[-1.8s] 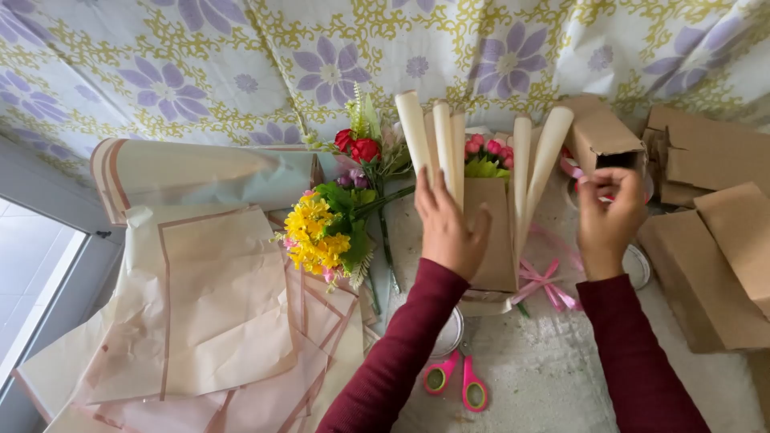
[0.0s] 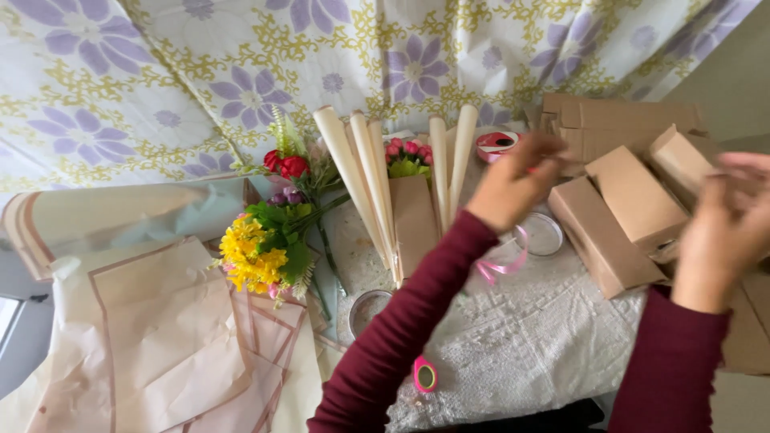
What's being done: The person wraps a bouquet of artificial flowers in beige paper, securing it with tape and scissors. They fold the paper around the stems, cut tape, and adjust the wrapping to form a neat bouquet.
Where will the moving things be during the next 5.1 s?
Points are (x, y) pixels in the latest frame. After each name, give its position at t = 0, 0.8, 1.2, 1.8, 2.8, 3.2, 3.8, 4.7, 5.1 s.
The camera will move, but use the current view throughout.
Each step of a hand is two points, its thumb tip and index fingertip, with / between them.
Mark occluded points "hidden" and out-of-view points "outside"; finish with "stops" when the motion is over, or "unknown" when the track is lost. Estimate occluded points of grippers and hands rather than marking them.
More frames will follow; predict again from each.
bouquet of pink flowers in beige paper with cardboard base: (411, 198) (408, 195) (405, 193) (396, 191) (399, 190) (398, 189) (406, 190) stops
left hand: (566, 162)/(566, 155) (370, 208)/(371, 216) (375, 217)/(366, 216) (386, 221)/(372, 214) (405, 250)/(379, 213) (404, 248)/(377, 213) (407, 245)/(380, 213) (405, 238)/(385, 216) (409, 254)/(385, 214)

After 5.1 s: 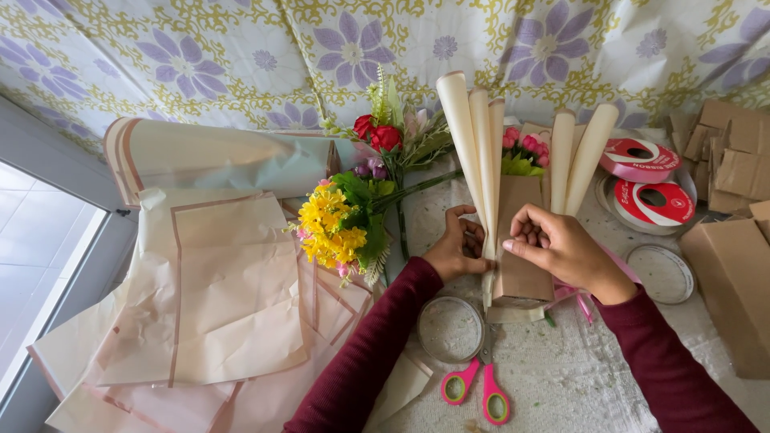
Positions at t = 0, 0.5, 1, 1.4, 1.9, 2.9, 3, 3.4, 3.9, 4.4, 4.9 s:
bouquet of pink flowers in beige paper with cardboard base: (517, 196) (517, 195) (517, 195) (518, 195) (517, 195) (523, 195) (521, 189) (518, 182) (518, 178) (518, 176) (502, 172)
left hand: (496, 266)/(474, 212) (496, 281)/(477, 211) (496, 282)/(477, 211) (483, 251)/(473, 213) (481, 252)/(474, 230) (481, 229)/(475, 223) (486, 229)/(475, 214) (486, 229)/(466, 199) (493, 235)/(475, 208) (498, 234)/(510, 208) (492, 230)/(495, 190)
right hand: (508, 249)/(513, 239) (501, 253)/(517, 239) (505, 255)/(519, 238) (512, 241)/(518, 234) (512, 243)/(518, 236) (498, 250)/(543, 220) (512, 250)/(549, 220) (520, 245)/(539, 228) (513, 248)/(517, 237) stops

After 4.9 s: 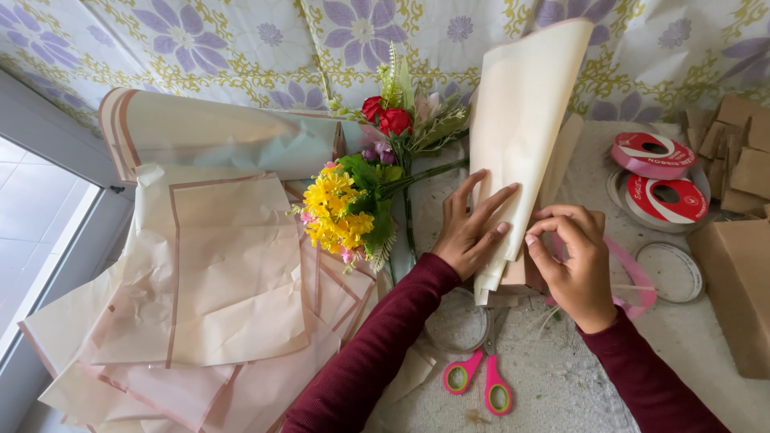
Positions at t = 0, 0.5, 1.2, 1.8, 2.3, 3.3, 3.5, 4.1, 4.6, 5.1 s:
bouquet of pink flowers in beige paper with cardboard base: (520, 162) (519, 169) (525, 171) (520, 174) (526, 174) (527, 176) stops
left hand: (506, 223)/(512, 181) (505, 215)/(477, 177) (500, 205)/(481, 179) (492, 196)/(479, 169) (521, 239)/(495, 169) (518, 234)/(506, 182) (518, 233)/(505, 183) (521, 230)/(506, 175) (521, 237)/(505, 176) (518, 240)/(507, 185)
right hand: (529, 236)/(532, 235) (520, 235)/(521, 237) (520, 264)/(519, 267) (533, 262)/(533, 272) (544, 244)/(543, 256) (541, 236)/(544, 238) (538, 236)/(543, 237) (523, 245)/(546, 239) (542, 231)/(550, 235) (548, 238)/(567, 228)

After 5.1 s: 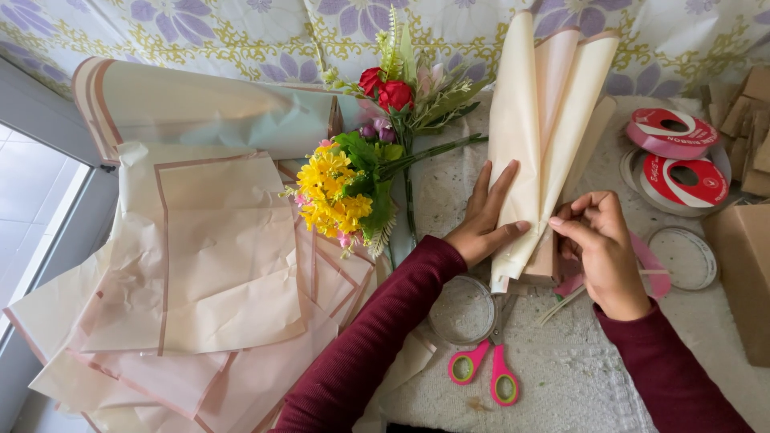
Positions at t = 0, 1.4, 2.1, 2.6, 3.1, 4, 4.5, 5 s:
bouquet of pink flowers in beige paper with cardboard base: (539, 159) (538, 158) (532, 161) (537, 162) (545, 124) (555, 141) (522, 142) (537, 138)
left hand: (526, 224)/(515, 165) (535, 224)/(514, 156) (497, 196)/(465, 163) (475, 175)/(502, 175) (435, 171)/(479, 158) (422, 186)/(476, 162) (375, 130)/(438, 96) (374, 132)/(446, 80)
right hand: (557, 222)/(578, 212) (550, 221)/(566, 202) (578, 199)/(589, 215) (529, 246)/(544, 249) (515, 259)/(561, 191) (521, 271)/(542, 191) (518, 265)/(530, 205) (525, 255)/(543, 203)

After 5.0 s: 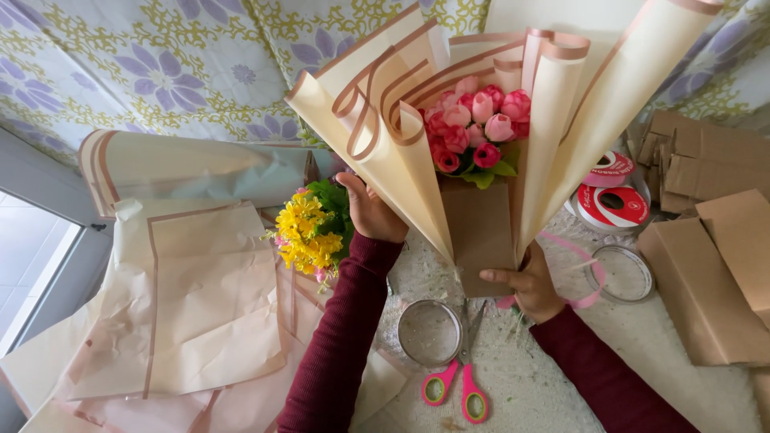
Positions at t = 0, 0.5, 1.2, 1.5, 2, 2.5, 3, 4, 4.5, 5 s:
bouquet of pink flowers in beige paper with cardboard base: (479, 176) (477, 179) (505, 170) (493, 193) (498, 189) stops
roll of clear tape: (430, 332) (430, 332) (430, 332) (430, 332) (428, 330) (409, 232) (420, 234) (419, 238) stops
pink-handled scissors: (460, 375) (460, 375) (460, 375) (460, 375) (460, 375) (457, 375) (433, 362) (444, 348) (467, 338) (467, 325)
left hand: (337, 177)/(396, 133) (335, 172)/(381, 132) (383, 146)/(392, 128) (399, 150)/(404, 133) (429, 315)/(425, 295) (408, 228)/(396, 210) (425, 237)/(414, 224) (426, 239)/(414, 236) (434, 246)/(423, 243) (403, 223)/(424, 214)
right hand: (481, 277)/(493, 230) (476, 275)/(492, 225) (505, 234)/(499, 228) (497, 236)/(503, 234) (478, 287)/(483, 288) (450, 372)/(437, 346) (439, 360)/(439, 363) (424, 353)/(433, 354) (445, 351)/(460, 345) (457, 327)/(459, 327)

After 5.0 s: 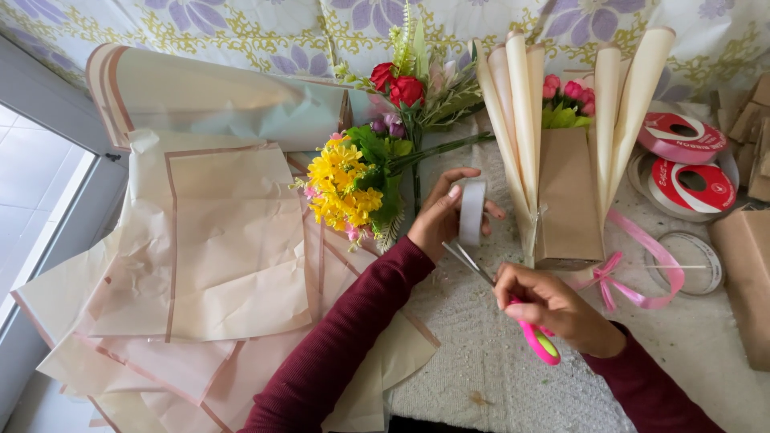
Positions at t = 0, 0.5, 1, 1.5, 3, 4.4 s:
roll of clear tape: (472, 212) (506, 232) (493, 217) (470, 199) (468, 208) (494, 221)
pink-handled scissors: (515, 307) (510, 269) (499, 246) (499, 248) (495, 264) (520, 231)
left hand: (459, 188)/(481, 179) (516, 256)/(529, 245) (494, 228)/(497, 225) (481, 205)/(496, 217) (457, 199)/(469, 189) (480, 236)/(502, 183)
right hand: (510, 311)/(511, 311) (514, 304)/(502, 282) (502, 277)/(529, 246) (505, 266)/(520, 245) (507, 302)/(500, 266) (488, 262)/(521, 211)

